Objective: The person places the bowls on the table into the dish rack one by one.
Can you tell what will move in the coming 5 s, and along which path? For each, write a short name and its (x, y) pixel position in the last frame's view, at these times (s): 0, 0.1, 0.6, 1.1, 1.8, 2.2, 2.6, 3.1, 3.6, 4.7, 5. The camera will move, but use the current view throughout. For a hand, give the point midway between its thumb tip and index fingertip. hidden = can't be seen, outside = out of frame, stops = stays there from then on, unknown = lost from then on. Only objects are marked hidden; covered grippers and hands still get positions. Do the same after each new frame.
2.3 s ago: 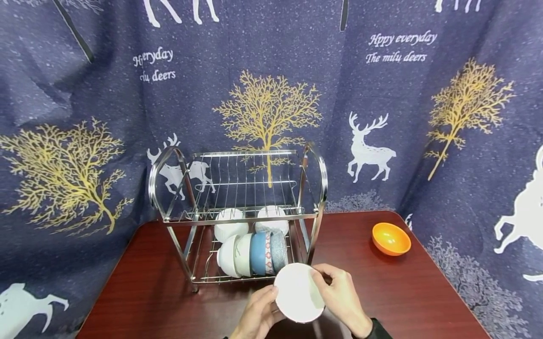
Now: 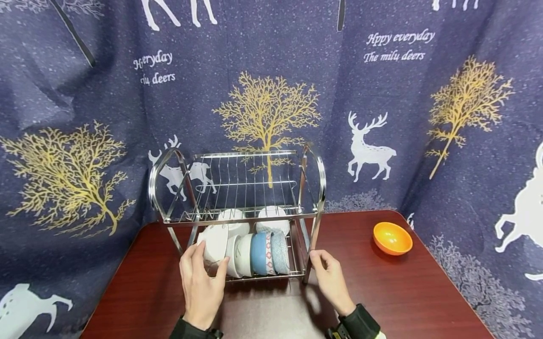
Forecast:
white ceramic bowl: (213, 244) (213, 244) (215, 247) (218, 251) (219, 251) (219, 251) (220, 250) (219, 253) stops
left hand: (213, 252) (213, 252) (214, 256) (216, 256) (216, 255) (216, 255) (220, 252) (237, 248) (260, 245) (305, 253) (308, 252)

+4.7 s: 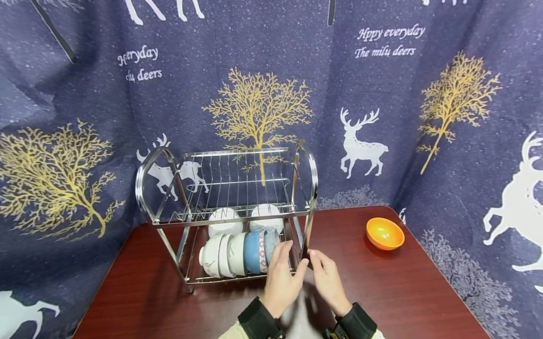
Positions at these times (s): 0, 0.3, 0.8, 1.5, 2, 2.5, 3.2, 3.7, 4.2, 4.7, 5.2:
orange bowl: (385, 234) (385, 234) (385, 234) (385, 234) (385, 234) (383, 233) (385, 234) (385, 234) (380, 232) (362, 230) (348, 238)
right hand: (307, 252) (307, 252) (309, 251) (346, 232) (380, 226) (400, 233) (396, 242) (398, 245) (394, 241) (376, 236) (363, 239)

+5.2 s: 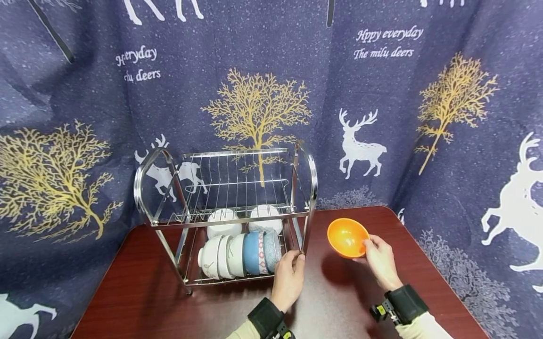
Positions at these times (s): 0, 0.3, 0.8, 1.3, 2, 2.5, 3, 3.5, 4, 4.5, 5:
orange bowl: (348, 238) (343, 246) (336, 262) (321, 277) (297, 281) (280, 287) (242, 272) (201, 254) (197, 254) (201, 255) (204, 257)
left hand: (304, 256) (303, 256) (301, 262) (299, 276) (281, 283) (263, 287) (225, 277) (199, 267) (195, 265) (199, 262) (204, 263)
right hand: (362, 240) (358, 246) (351, 260) (336, 270) (312, 275) (309, 265) (308, 256) (305, 253) stops

